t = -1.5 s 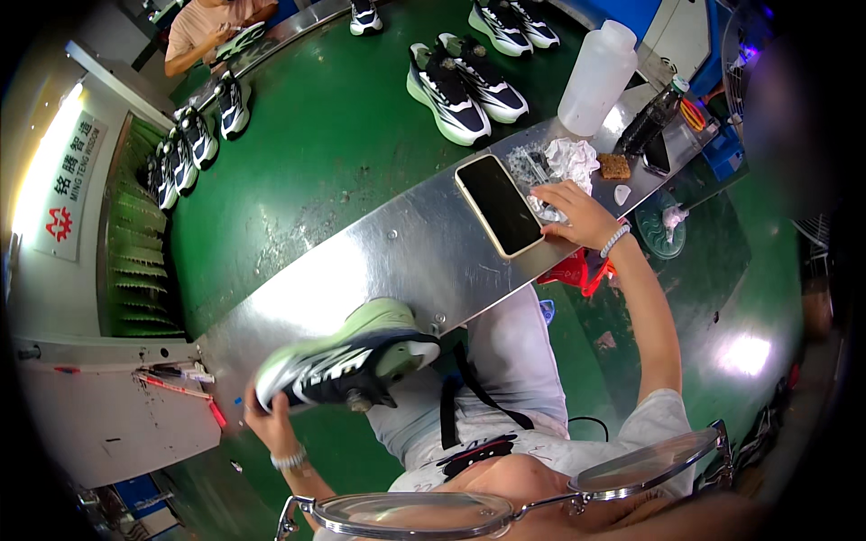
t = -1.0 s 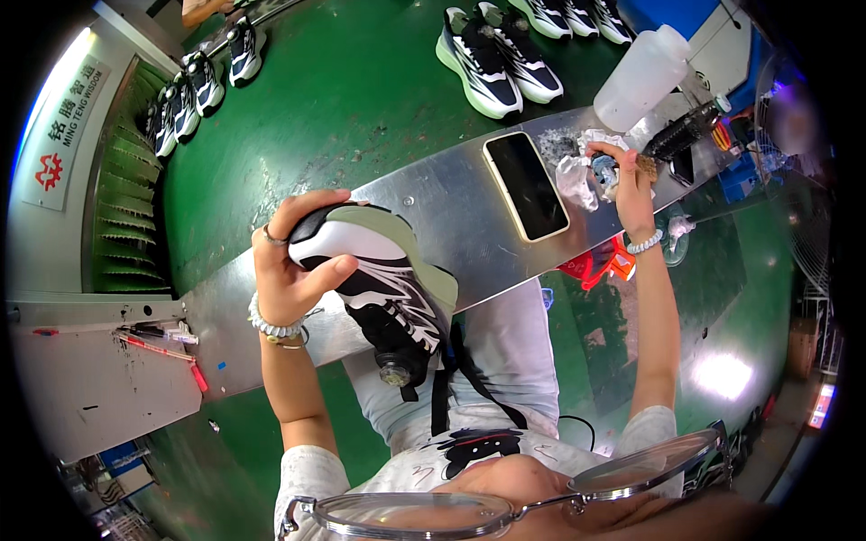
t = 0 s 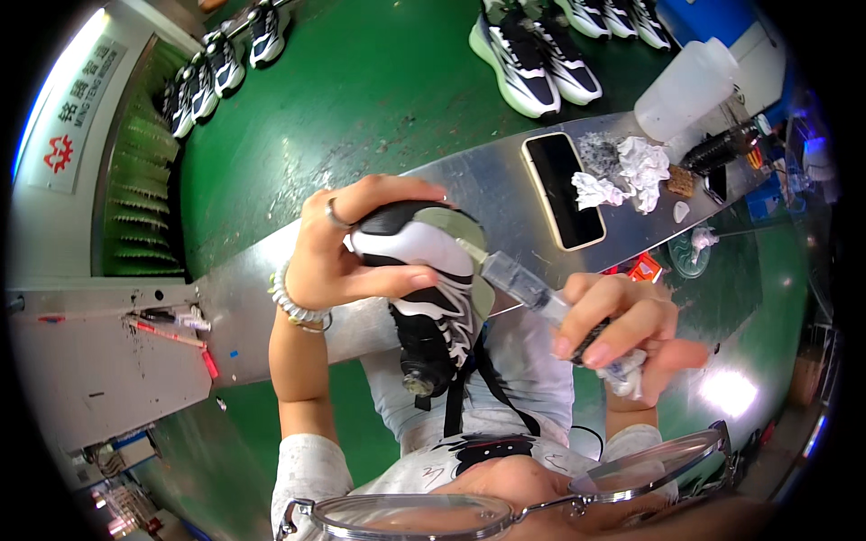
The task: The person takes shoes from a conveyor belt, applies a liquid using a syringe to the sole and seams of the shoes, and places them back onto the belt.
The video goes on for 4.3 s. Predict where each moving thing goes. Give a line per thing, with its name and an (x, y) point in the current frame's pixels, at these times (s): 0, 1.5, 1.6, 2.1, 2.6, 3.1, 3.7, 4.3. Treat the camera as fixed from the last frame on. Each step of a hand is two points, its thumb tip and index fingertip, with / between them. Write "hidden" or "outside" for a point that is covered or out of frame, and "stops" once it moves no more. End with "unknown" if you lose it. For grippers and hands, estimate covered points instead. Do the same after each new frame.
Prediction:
navy and white sneaker with green sole: (426, 284) (372, 259) (373, 274) (407, 307) (416, 304) (440, 282) (447, 236) (429, 275)
clear plastic syringe: (541, 298) (497, 295) (496, 297) (490, 330) (524, 372) (573, 358) (560, 344) (634, 301)
left hand: (433, 285)/(425, 190) (281, 251)/(294, 254) (286, 288)/(301, 291) (408, 398)/(408, 362) (455, 387)/(469, 339) (518, 322)/(531, 266) (520, 251)/(527, 243) (470, 325)/(487, 314)
right hand: (718, 349)/(585, 357) (563, 293)/(506, 290) (560, 291)/(503, 290) (556, 313)/(500, 324) (601, 371)/(546, 376) (657, 399)/(600, 376) (619, 412)/(573, 370) (664, 363)/(642, 319)

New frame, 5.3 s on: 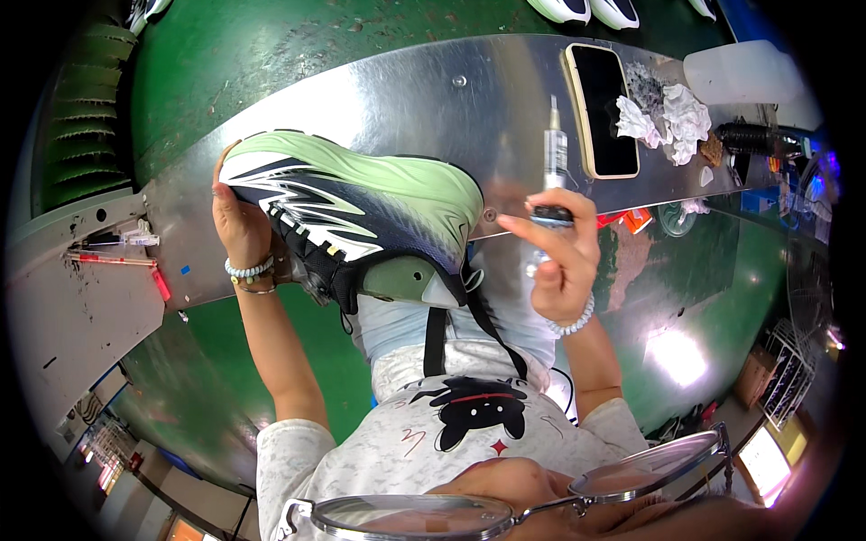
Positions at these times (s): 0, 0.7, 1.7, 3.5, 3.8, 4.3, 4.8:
navy and white sneaker with green sole: (355, 216) (338, 217) (356, 209) (107, 119) hidden hidden hidden
navy and white sneaker with green sole: (559, 8) (559, 8) (559, 8) (559, 8) (559, 8) (559, 8) outside
clear plastic syringe: (553, 176) (444, 132) (679, 172) (549, 164) (557, 152) (687, 161) (711, 193)
left hand: (211, 185)/(238, 146) (211, 194)/(238, 148) (215, 182)/(243, 138) (94, 171)/(104, 177) (148, 68)/(145, 70) outside outside
right hand: (539, 263)/(514, 218) (422, 244)/(404, 197) (718, 186)/(675, 163) (642, 205)/(567, 226) (638, 200)/(570, 205) (710, 231)/(670, 202) (718, 209)/(692, 188)

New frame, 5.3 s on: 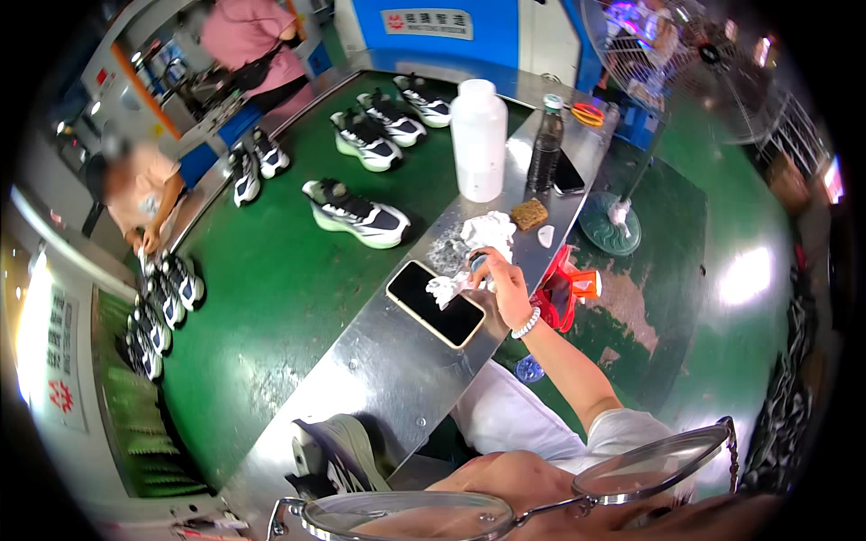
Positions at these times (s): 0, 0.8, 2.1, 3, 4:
navy and white sneaker with green sole: (338, 460) (360, 448) (332, 448) (367, 464) (382, 448)
clear plastic syringe: (478, 265) (414, 428) (434, 449) (408, 438) (475, 453)
left hand: (306, 483)/(313, 476) (334, 432)/(310, 396) (246, 425)/(247, 398) (346, 519)/(352, 510) (444, 470)/(447, 426)
right hand: (498, 259)/(485, 286) (537, 419)/(481, 476) (477, 430)/(480, 470) (442, 416)/(442, 460) (527, 442)/(517, 485)

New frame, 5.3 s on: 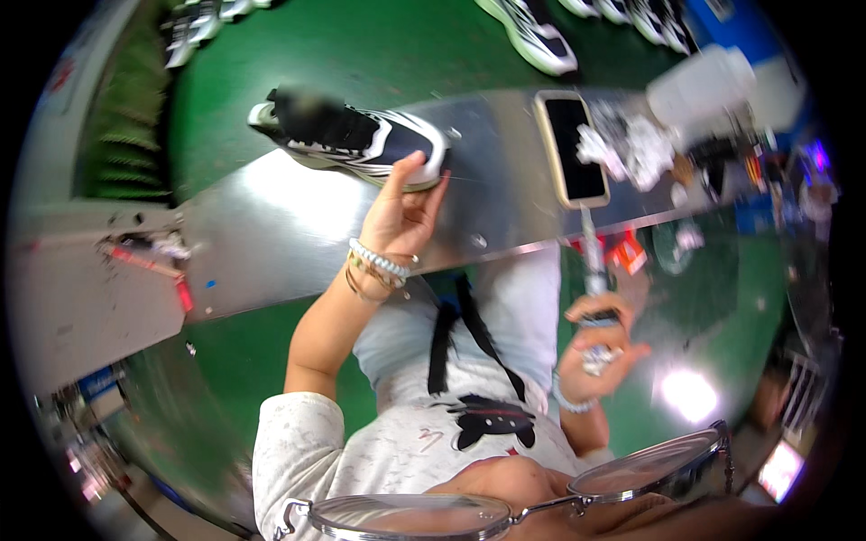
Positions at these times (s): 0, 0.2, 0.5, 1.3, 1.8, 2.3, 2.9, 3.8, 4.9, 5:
navy and white sneaker with green sole: (352, 139) (224, 85) (177, 38) hidden hidden hidden hidden hidden hidden hidden
navy and white sneaker with green sole: (532, 32) (532, 32) (532, 32) (597, 22) (389, 176) (356, 232) (492, 297) (415, 188) (351, 187) (348, 202)
clear plastic syringe: (594, 270) (638, 266) (643, 225) (654, 184) (652, 169) (627, 185) (567, 271) (506, 256) (483, 234) (479, 229)
left hand: (416, 150)/(422, 154) (220, 105)/(226, 106) (177, 94)/(183, 92) (554, 24)/(550, 45) (324, 178)/(351, 177) (233, 212)/(230, 186) (447, 215)/(458, 140) (346, 130)/(363, 71) (254, 164)/(272, 173) (252, 203)/(264, 219)
right hand: (647, 355)/(574, 342) (670, 316)/(613, 315) (673, 266)/(630, 272) (679, 193)/(656, 194) (676, 174)/(642, 179) (646, 176)/(609, 186) (706, 324)/(602, 374) (595, 269)/(534, 321) (539, 239)/(494, 286) (534, 231)/(487, 280)

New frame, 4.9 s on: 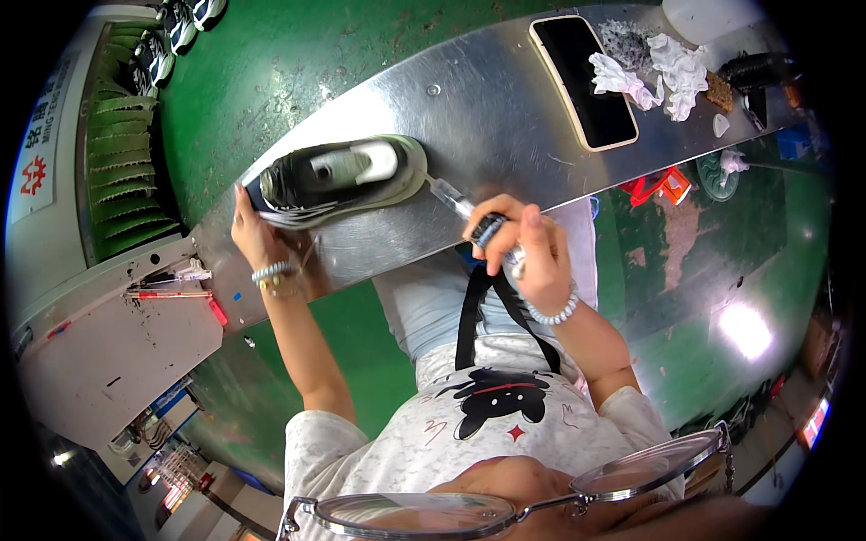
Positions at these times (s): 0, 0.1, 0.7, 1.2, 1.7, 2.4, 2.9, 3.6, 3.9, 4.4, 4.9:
navy and white sneaker with green sole: (336, 181) (338, 196) (394, 224) (397, 221) (409, 187) (386, 129) (196, 141) hidden hidden hidden hidden
navy and white sneaker with green sole: outside outside outside outside outside outside outside outside outside (357, 282) (371, 317)
clear plastic syringe: (471, 214) (464, 209) (466, 245) (522, 290) (582, 263) (546, 237) (627, 211) (667, 93) (669, 107) (656, 89) (688, 113)
left hand: (234, 190)/(256, 190) (245, 226)/(262, 237) (408, 334)/(408, 285) (455, 314)/(466, 255) (510, 217)/(516, 149) (487, 122)/(500, 122) (204, 140)/(214, 129) outside outside (309, 323)/(314, 309) (359, 240)/(316, 159)
right hand: (540, 210)/(496, 271) (531, 200)/(487, 265) (542, 224)/(497, 293) (607, 300)/(545, 350) (673, 332)/(583, 344) (599, 329)/(537, 309) (660, 297)/(594, 272) (711, 96)/(676, 113) (706, 109)/(672, 131) (696, 97)/(673, 108) (745, 154)/(698, 166)

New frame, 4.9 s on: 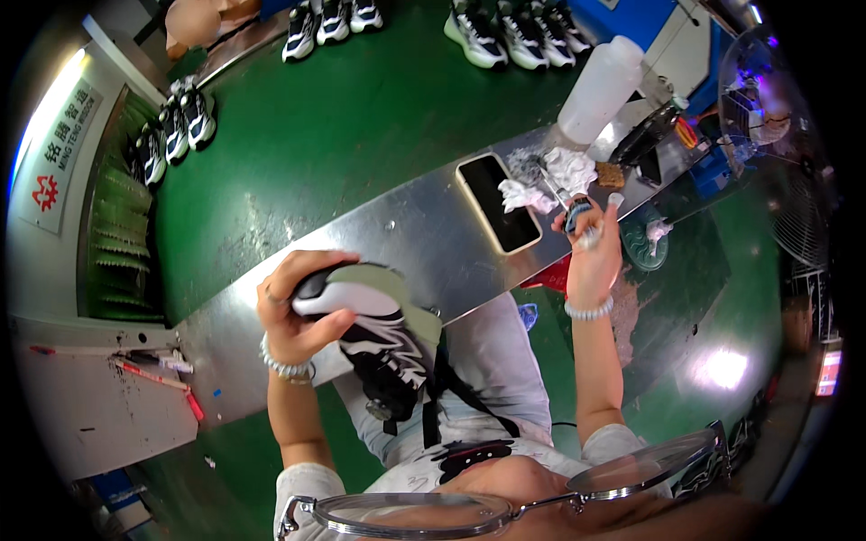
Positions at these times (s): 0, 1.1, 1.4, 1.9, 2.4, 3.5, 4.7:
navy and white sneaker with green sole: (372, 335) (358, 292) (351, 293) (340, 307) (351, 338) (387, 324) (388, 268)
clear plastic syringe: (568, 203) (460, 329) (446, 346) (460, 342) (434, 323) (513, 370) (501, 336)
left hand: (354, 311)/(331, 257) (340, 283)/(322, 223) (289, 254)/(286, 214) (251, 244)/(260, 232) (298, 395)/(306, 393) (454, 373)/(468, 329) (456, 268)/(465, 265)
right hand: (618, 213)/(582, 237) (526, 325)/(504, 374) (502, 337)/(491, 384) (507, 337)/(494, 380) (478, 312)/(461, 362) (571, 371)/(540, 416) (549, 378)/(511, 400)

